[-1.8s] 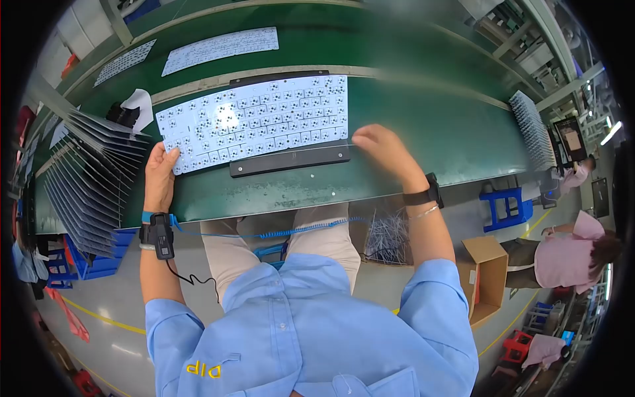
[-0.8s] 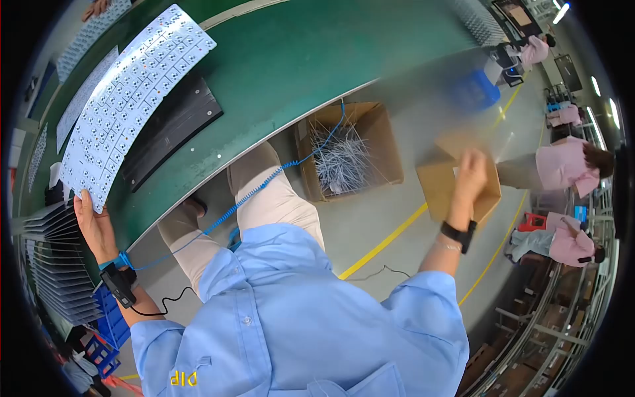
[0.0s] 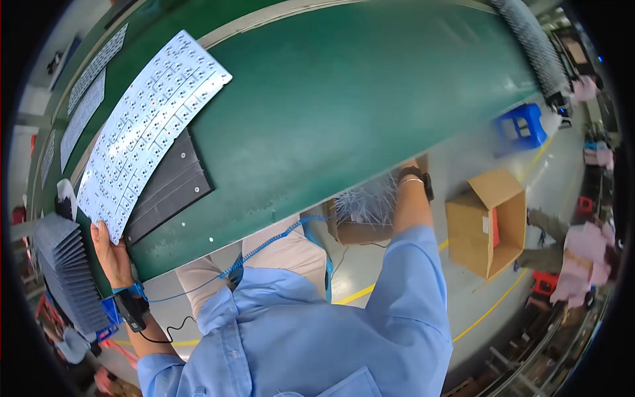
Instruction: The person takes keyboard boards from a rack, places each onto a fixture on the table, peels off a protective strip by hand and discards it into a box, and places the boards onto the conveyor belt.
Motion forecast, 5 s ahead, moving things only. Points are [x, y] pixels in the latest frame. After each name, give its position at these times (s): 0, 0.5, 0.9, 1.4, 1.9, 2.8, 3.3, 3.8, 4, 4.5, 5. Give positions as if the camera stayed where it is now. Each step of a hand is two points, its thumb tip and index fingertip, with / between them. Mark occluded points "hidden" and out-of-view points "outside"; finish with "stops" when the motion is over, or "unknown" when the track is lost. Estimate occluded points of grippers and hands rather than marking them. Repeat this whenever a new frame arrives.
white keyboard circuit board: [144, 131] [147, 128] [143, 127] [145, 129] [144, 133] [117, 168] [138, 103] outside outside [170, 18] [42, 162]
left hand: [98, 224]/[100, 210] [97, 227]/[98, 216] [95, 225]/[96, 214] [96, 222]/[98, 211] [97, 221]/[98, 210] [97, 229]/[98, 214] [98, 243]/[100, 225] [116, 246]/[116, 236] [117, 245]/[117, 236] [121, 243]/[122, 234] [117, 272]/[116, 265]
right hand: [393, 137]/[399, 130] [409, 140]/[413, 133] [440, 168]/[446, 152] [421, 229]/[423, 228] [439, 242]/[440, 242] [213, 220]/[209, 195] [141, 111]/[142, 118] outside outside/[186, 0] [171, 14]/[179, 20] [96, 278]/[85, 273]

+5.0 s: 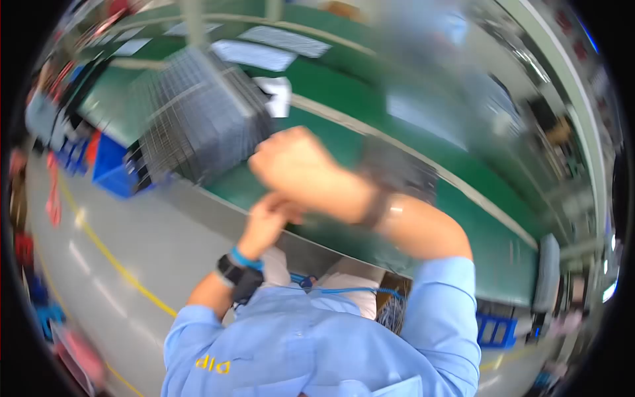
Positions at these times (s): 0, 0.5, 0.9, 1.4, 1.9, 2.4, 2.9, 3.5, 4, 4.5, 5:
white keyboard circuit board: hidden hidden hidden hidden hidden hidden hidden hidden [118, 149] [82, 204] [301, 129]
left hand: [291, 205]/[298, 202] [274, 219]/[278, 209] [362, 278]/[365, 236] [361, 294]/[368, 255] [353, 272]/[357, 221] [157, 208]/[147, 195] [170, 185]/[147, 164] [164, 192]/[148, 170] [150, 184]/[128, 169] [80, 264]/[69, 243] [182, 214]/[187, 174]
right hand: [290, 188]/[281, 168] [313, 208]/[313, 198] [319, 240]/[316, 234] [326, 242]/[321, 237] [314, 241]/[307, 236] [241, 224]/[232, 219] [174, 176]/[149, 164] [175, 178]/[151, 169] [179, 179]/[156, 168] [184, 180]/[156, 157] [451, 166]/[425, 139]

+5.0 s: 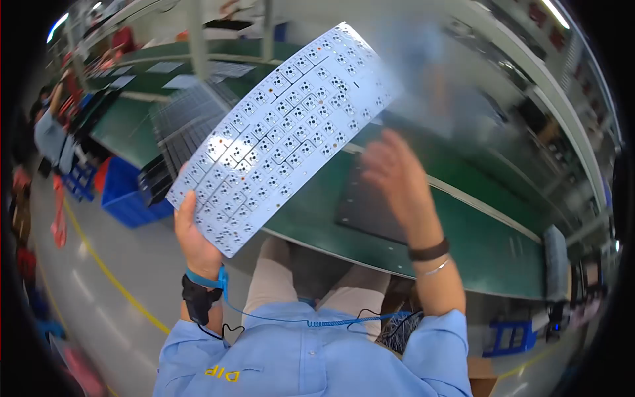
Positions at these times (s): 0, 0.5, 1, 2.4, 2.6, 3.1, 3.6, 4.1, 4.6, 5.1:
white keyboard circuit board: [283, 134] [454, 154] [398, 204] hidden [401, 209] [400, 208] [403, 207] [403, 202] [400, 200] [400, 206]
left hand: [192, 196]/[197, 170] [313, 187]/[300, 161] [337, 199]/[336, 169] unknown
right hand: [403, 146]/[384, 134] [477, 182]/[476, 168] [427, 208]/[424, 197] unknown

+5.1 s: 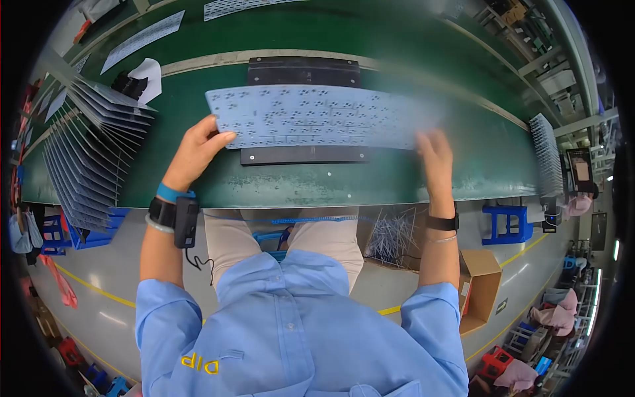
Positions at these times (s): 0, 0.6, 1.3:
white keyboard circuit board: [327, 116] [320, 109] [299, 115]
left hand: [232, 135]/[235, 126] [234, 124]/[233, 119] [204, 134]/[205, 128]
right hand: [419, 133]/[419, 134] [403, 125]/[408, 129] [392, 131]/[397, 134]

